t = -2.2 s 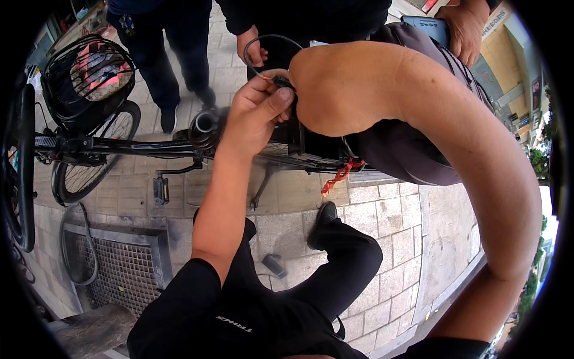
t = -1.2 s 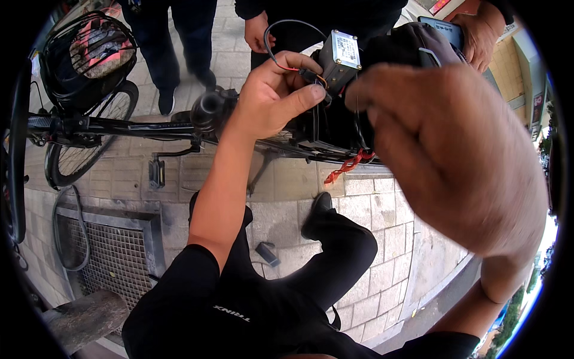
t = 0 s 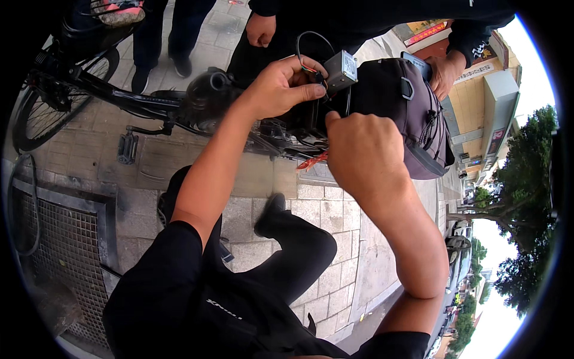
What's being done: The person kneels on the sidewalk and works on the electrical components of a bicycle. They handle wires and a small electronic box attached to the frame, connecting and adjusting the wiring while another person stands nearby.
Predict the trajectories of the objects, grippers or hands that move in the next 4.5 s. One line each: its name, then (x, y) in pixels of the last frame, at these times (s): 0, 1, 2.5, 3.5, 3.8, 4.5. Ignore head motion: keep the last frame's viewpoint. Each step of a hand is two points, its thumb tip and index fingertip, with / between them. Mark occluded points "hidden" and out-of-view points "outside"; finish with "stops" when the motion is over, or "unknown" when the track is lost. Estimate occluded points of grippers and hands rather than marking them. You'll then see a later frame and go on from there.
left hand: (323, 92)/(324, 77) (328, 95)/(329, 79) (320, 94)/(322, 79) (317, 96)/(319, 79) (316, 93)/(319, 81) (316, 82)/(317, 76)
right hand: (343, 147)/(344, 138) (358, 169)/(345, 126) (329, 162)/(334, 129) (310, 154)/(321, 136) (310, 151)/(321, 129) (319, 148)/(327, 122)

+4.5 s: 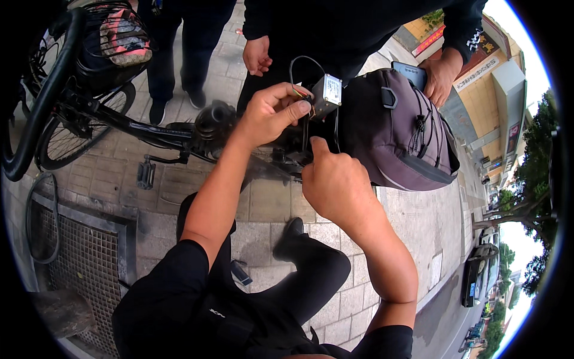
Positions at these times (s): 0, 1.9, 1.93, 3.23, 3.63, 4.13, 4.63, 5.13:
silver controller box: (326, 95) (325, 93) (324, 92) (328, 118) (324, 102) (323, 103) hidden hidden
black cable with colored wires: (300, 57) (302, 58) (300, 56) (311, 69) (299, 67) (296, 69) (293, 69) (297, 64)
left hand: (307, 105)/(309, 99) (299, 102)/(304, 100) (297, 102)/(302, 100) (305, 111)/(315, 112) (294, 103)/(306, 106) (292, 103)/(304, 107) (286, 94)/(302, 102) (289, 93)/(302, 97)
right hand: (317, 168)/(323, 142) (343, 99)/(342, 79) (342, 97)/(341, 78) (347, 131)/(353, 109) (346, 107)/(328, 83) (318, 111)/(320, 104) (318, 107)/(317, 104) (315, 107)/(318, 103)

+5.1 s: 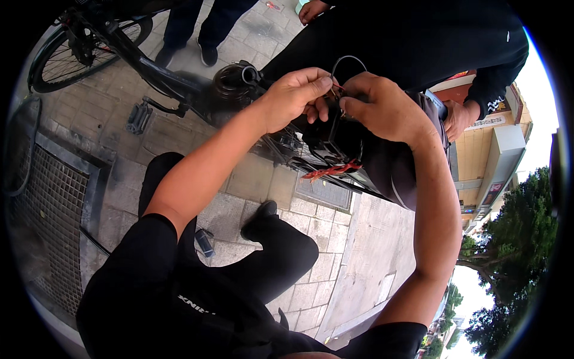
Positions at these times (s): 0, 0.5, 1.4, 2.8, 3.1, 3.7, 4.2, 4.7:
silver controller box: hidden hidden hidden (367, 110) (372, 108) (376, 113) (372, 121) (366, 122)
black cable with colored wires: (345, 57) (338, 90) (341, 73) (370, 90) (378, 92) (387, 98) (402, 110) (381, 108)
left hand: (328, 80)/(337, 88) (334, 75)/(340, 79) (331, 85)/(335, 79) (346, 128)/(353, 113) (357, 144)/(361, 118) (356, 163)/(360, 119) (308, 130)/(316, 119) (300, 131)/(305, 116)
right hand: (349, 102)/(350, 99) (346, 110)/(352, 109) (346, 103)/(349, 101) (377, 86)/(373, 79) (371, 81)/(375, 84) (373, 86)/(378, 92) (387, 87)/(391, 91) (367, 93)/(369, 91)

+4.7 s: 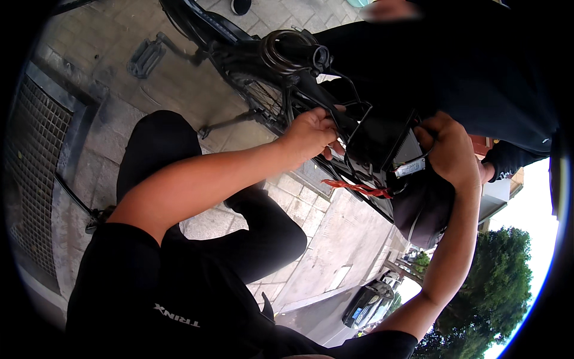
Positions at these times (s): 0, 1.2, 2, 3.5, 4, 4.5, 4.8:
silver controller box: (409, 156) (414, 168) (421, 167) (415, 164) (417, 164) (425, 166) (432, 164)
black cable with colored wires: (428, 151) (447, 174) (449, 170) (447, 157) (446, 158) (455, 162) (457, 159)
left hand: (338, 133)/(347, 118) (366, 139)/(371, 128) (360, 141)/(363, 150) (346, 135)/(355, 115) (345, 135)/(359, 124) (344, 135)/(350, 129) (349, 137)/(347, 136)
right hand: (423, 131)/(423, 128) (442, 147)/(441, 145) (435, 140)/(433, 141) (436, 138)/(435, 140) (432, 142)/(432, 143) (436, 140)/(435, 141) (438, 133)/(438, 130)

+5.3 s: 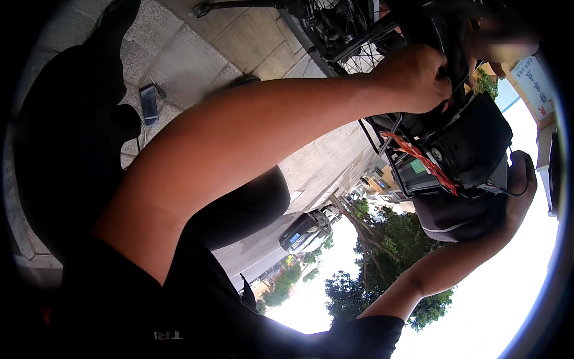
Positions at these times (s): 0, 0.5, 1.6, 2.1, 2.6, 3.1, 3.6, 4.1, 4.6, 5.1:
silver controller box: (499, 174) (499, 179) (497, 179) (496, 179) (495, 178) (491, 184) (490, 180) (482, 171) stops
black cable with colored wires: (524, 190) (526, 195) (520, 201) (516, 191) (517, 191) (516, 201) (512, 200) (502, 195) (498, 193) (498, 193)
left hand: (445, 85)/(442, 82) (433, 120)/(446, 112) (444, 109)/(447, 108) (436, 117)/(442, 100) (440, 115)/(450, 100) (439, 115)/(437, 116) (432, 101)/(434, 110) (420, 91)/(420, 100) (421, 89)/(418, 99) (423, 88)/(418, 96)
right hand: (520, 155)/(514, 153) (526, 159)/(517, 155) (520, 157)/(515, 152) (514, 152)/(511, 148) (510, 152)/(507, 147) (516, 163)/(508, 165) (509, 154)/(503, 159) (508, 152)/(502, 155) (505, 155)/(501, 155) (503, 156)/(501, 153)

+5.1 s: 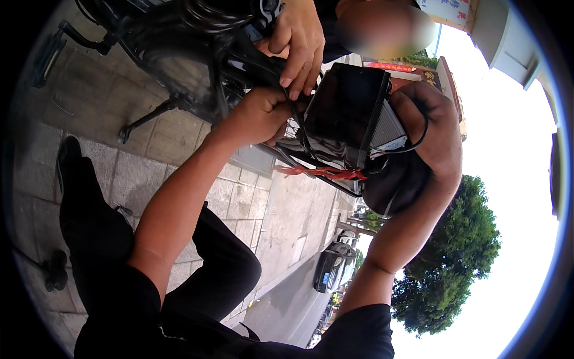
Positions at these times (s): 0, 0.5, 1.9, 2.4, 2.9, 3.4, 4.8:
silver controller box: (388, 129) (387, 131) (401, 132) (393, 133) (391, 131) (396, 130) (380, 137)
black cable with colored wires: (422, 136) (420, 135) (428, 134) (416, 132) (411, 128) (418, 130) (402, 126)
left hand: (292, 105)/(294, 115) (288, 107)/(287, 110) (300, 114)/(301, 127) (286, 125)/(289, 122) (288, 121)/(289, 113) (291, 117)/(291, 108) (281, 115)/(281, 113)
right hand: (400, 100)/(400, 99) (398, 95)/(399, 95) (413, 96)/(413, 98) (397, 98)/(398, 96) (395, 95)/(397, 91) (403, 95)/(406, 92) (407, 100)/(412, 103)

